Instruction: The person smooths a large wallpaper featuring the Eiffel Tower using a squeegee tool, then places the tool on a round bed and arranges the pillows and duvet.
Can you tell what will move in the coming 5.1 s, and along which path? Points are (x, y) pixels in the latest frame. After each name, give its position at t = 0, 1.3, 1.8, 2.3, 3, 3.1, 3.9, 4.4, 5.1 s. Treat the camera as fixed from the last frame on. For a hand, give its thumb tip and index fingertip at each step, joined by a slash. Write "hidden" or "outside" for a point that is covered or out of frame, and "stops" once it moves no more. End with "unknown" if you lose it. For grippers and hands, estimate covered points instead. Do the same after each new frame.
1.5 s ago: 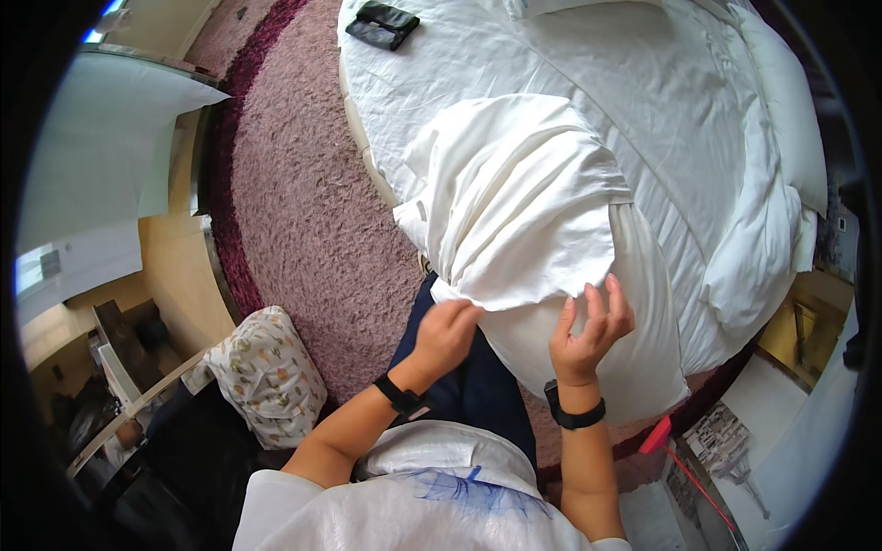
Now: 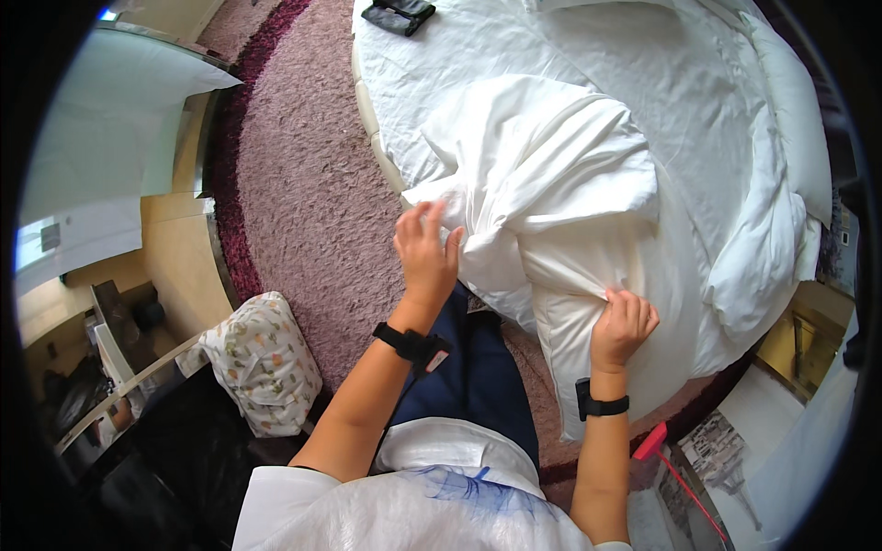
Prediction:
white pillowcase: (537, 172) (519, 187) (510, 180) (508, 176) (520, 182) (521, 181) (511, 179) (511, 177) (514, 171)
cream-white pillow with piped edge: (609, 303) (635, 291) (616, 293) (605, 284) (608, 296) (608, 296) (596, 303) (591, 296) (589, 284)
left hand: (470, 233)/(450, 207) (308, 190)/(300, 188) (453, 234)/(441, 212) (464, 239)/(457, 228) (388, 180)/(386, 181) (383, 174)/(382, 175) (430, 223)/(428, 211) (407, 152)/(404, 147) (427, 255)/(416, 228)
right hand: (614, 292)/(612, 295) (619, 314)/(612, 311) (565, 298)/(561, 294) (543, 296)/(538, 294) (595, 325)/(590, 322) (598, 328)/(593, 326) (492, 289)/(500, 273) (526, 325)/(520, 320) (515, 309)/(509, 304)

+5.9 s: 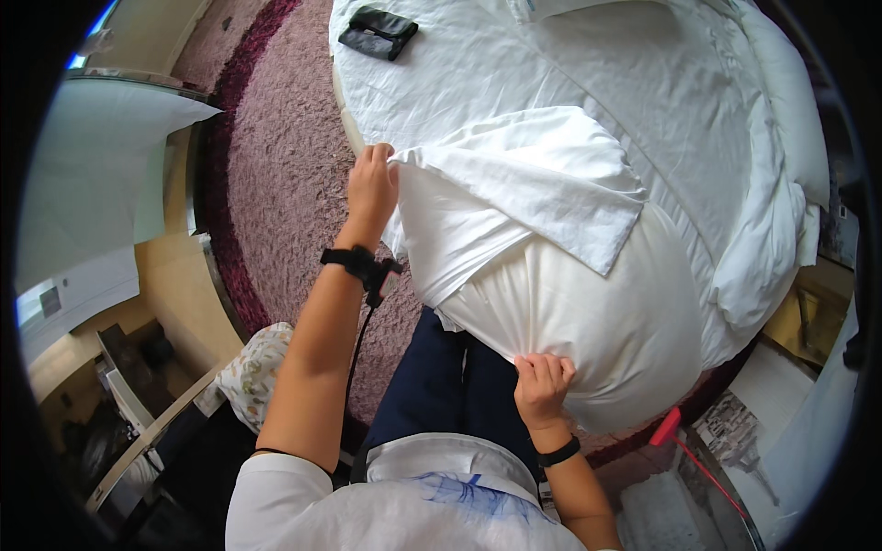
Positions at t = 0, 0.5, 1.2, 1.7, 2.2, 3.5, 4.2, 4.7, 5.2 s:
white pillowcase: (503, 186) (510, 182) (539, 174) (552, 159) (497, 134) (498, 172) stops
cream-white pillow with piped edge: (579, 303) (581, 303) (581, 291) (576, 304) (582, 288) (594, 280) (593, 288) (596, 290) (649, 294)
left hand: (395, 166)/(390, 151) (431, 253)/(426, 248) (470, 180)/(476, 153) (553, 178)/(554, 166) (425, 42)/(420, 35) (580, 367)/(594, 310) (530, 350)/(556, 318) (539, 334)/(546, 328) (602, 392)/(618, 391)
right hand: (524, 363)/(519, 361) (506, 305)/(519, 285) (552, 328)/(556, 315) (628, 260)/(631, 256) (634, 333)/(634, 332) (614, 364)/(638, 345) (651, 317)/(657, 315) (661, 334)/(661, 334) (718, 386)/(715, 381)

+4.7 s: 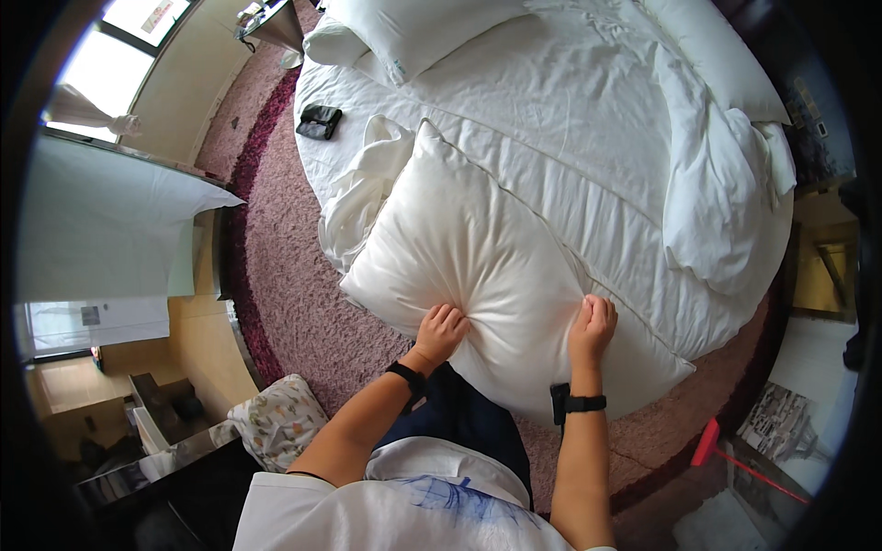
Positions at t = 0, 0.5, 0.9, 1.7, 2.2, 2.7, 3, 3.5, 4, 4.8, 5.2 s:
white pillowcase: (361, 190) (361, 190) (361, 190) (353, 185) (336, 182) (313, 177) (247, 176) (224, 224) (335, 313) (243, 295) (266, 372)
cream-white pillow with piped edge: (503, 275) (513, 246) (560, 239) (554, 209) stops
left hand: (459, 327)/(465, 320) (486, 350)/(497, 344) (506, 282)/(503, 275) (354, 241)/(337, 229) (371, 262)/(365, 248) (342, 253)/(341, 240) (310, 245)/(308, 230) (370, 310)/(363, 261) (362, 265)/(361, 246) (423, 308)/(420, 282) (359, 288)/(360, 271)
right hand: (585, 300)/(585, 300) (668, 332)/(664, 330) (634, 286)/(639, 277) (411, 283)/(410, 258) (376, 260)/(378, 252) (389, 245)/(398, 246) (430, 246)/(458, 220) (383, 292)/(385, 295) (619, 326)/(594, 295) (445, 298)/(446, 292) (377, 296)/(389, 274)

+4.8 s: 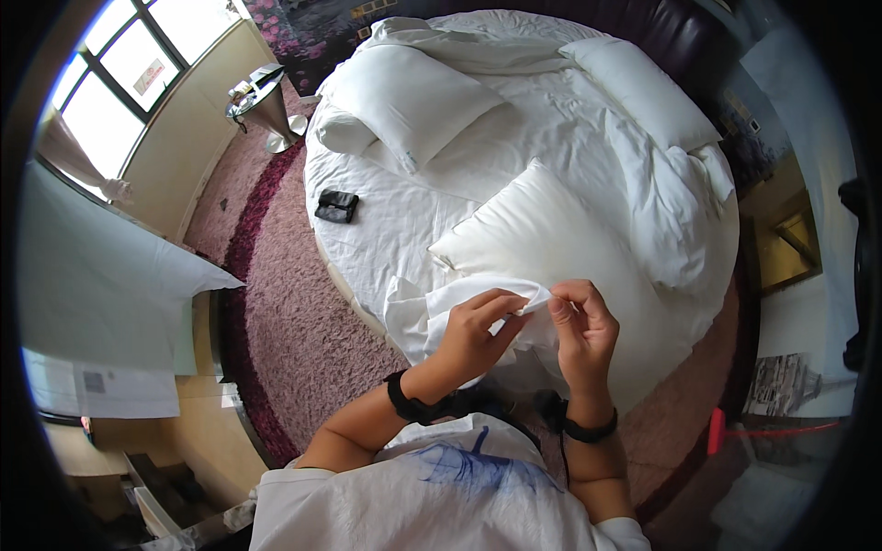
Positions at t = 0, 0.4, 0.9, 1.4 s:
white pillowcase: (441, 314) (507, 337) (446, 329) (408, 332)
left hand: (526, 319)/(525, 302) (501, 307)/(508, 293) (420, 287)/(430, 276) (422, 285)/(426, 271)
right hand: (554, 300)/(552, 298) (526, 302)/(530, 290) (473, 324)/(481, 311) (449, 312)/(461, 233)

